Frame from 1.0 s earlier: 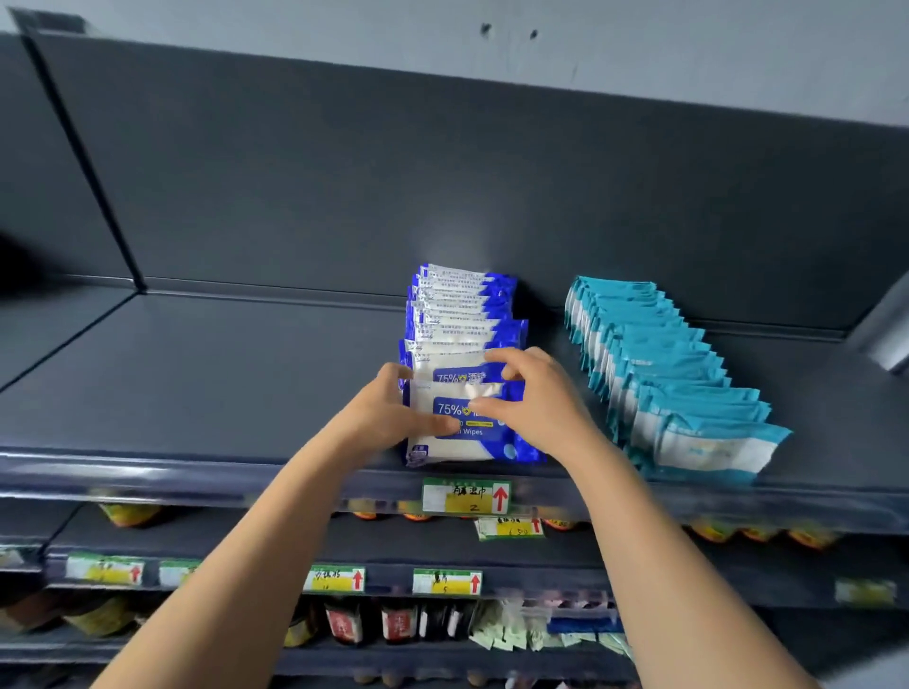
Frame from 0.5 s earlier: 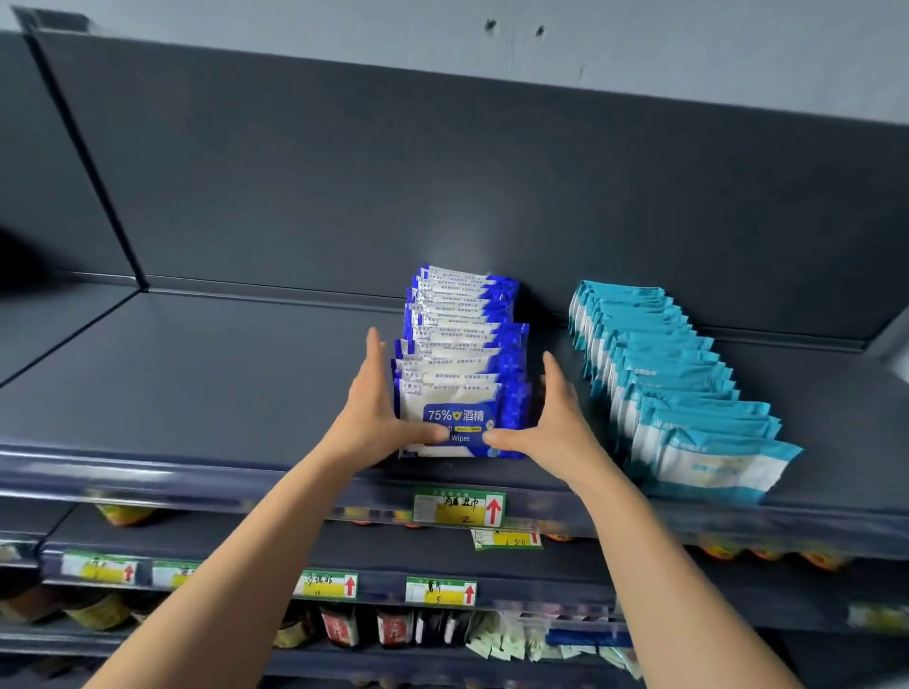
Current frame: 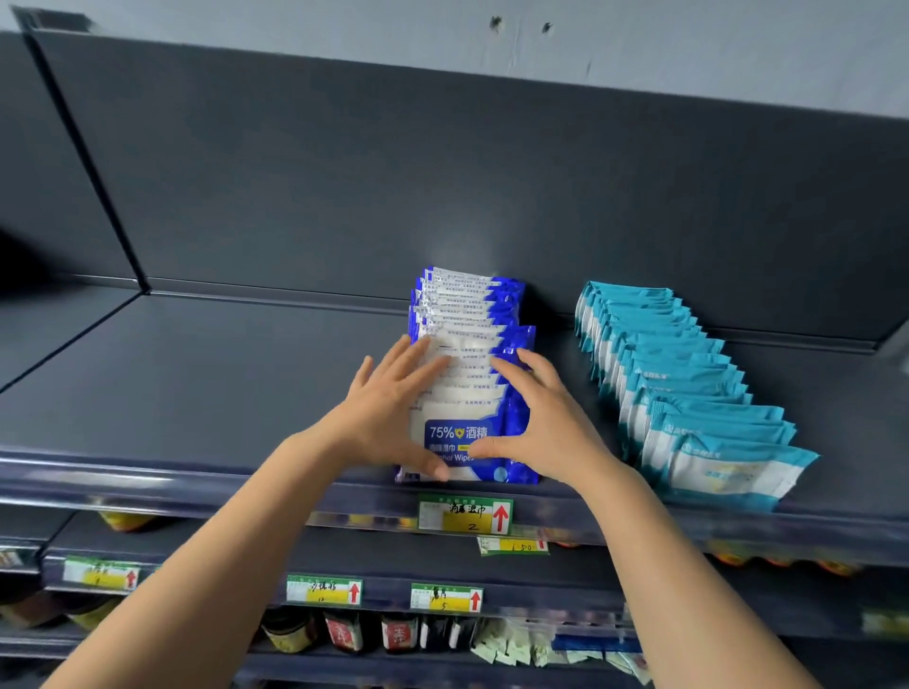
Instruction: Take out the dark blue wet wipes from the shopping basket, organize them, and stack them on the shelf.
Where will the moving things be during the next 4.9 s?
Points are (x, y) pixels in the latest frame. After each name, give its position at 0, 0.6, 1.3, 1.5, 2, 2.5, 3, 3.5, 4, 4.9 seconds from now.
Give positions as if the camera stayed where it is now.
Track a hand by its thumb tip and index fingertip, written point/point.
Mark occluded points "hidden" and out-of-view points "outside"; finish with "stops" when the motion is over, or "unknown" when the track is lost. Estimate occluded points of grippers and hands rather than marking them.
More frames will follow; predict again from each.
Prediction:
left hand: (452, 474)/(447, 343) (448, 461)/(451, 339) (408, 259)/(452, 303) (414, 260)/(464, 300) (414, 251)/(462, 293) (446, 267)/(445, 266) (476, 319)/(464, 299) (446, 467)/(456, 341) (444, 449)/(425, 323) (439, 453)/(435, 364)
right hand: (465, 448)/(494, 350) (459, 388)/(484, 330) (520, 276)/(498, 306) (522, 283)/(493, 312) (514, 274)/(500, 290) (483, 284)/(487, 273) (473, 318)/(473, 302) (489, 486)/(469, 349) (468, 448)/(485, 334) (474, 429)/(545, 339)

